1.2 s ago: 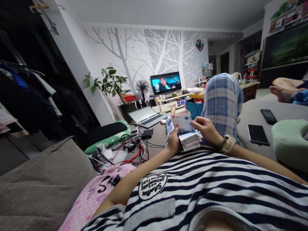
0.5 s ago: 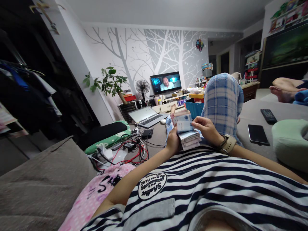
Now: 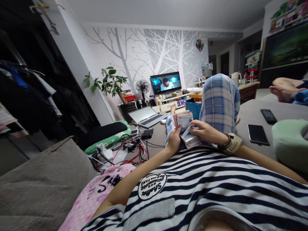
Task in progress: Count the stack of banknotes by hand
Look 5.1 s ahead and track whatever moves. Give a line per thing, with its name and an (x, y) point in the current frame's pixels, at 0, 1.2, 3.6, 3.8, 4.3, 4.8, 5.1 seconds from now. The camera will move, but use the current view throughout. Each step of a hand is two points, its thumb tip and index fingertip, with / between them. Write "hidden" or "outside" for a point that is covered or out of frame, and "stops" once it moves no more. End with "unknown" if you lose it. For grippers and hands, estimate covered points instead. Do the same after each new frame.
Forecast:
right hand: (189, 130)/(188, 130) (190, 123)/(196, 128) (191, 122)/(194, 130) (188, 124)/(194, 127) (189, 123)/(196, 126) (189, 124)/(194, 128) (190, 124)/(193, 128)

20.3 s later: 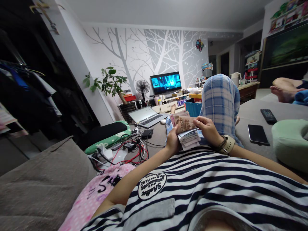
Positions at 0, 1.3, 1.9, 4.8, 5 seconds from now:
left hand: (180, 122)/(185, 124) (182, 126)/(186, 127) (184, 125)/(187, 129) (179, 123)/(182, 125) (179, 124)/(183, 125)

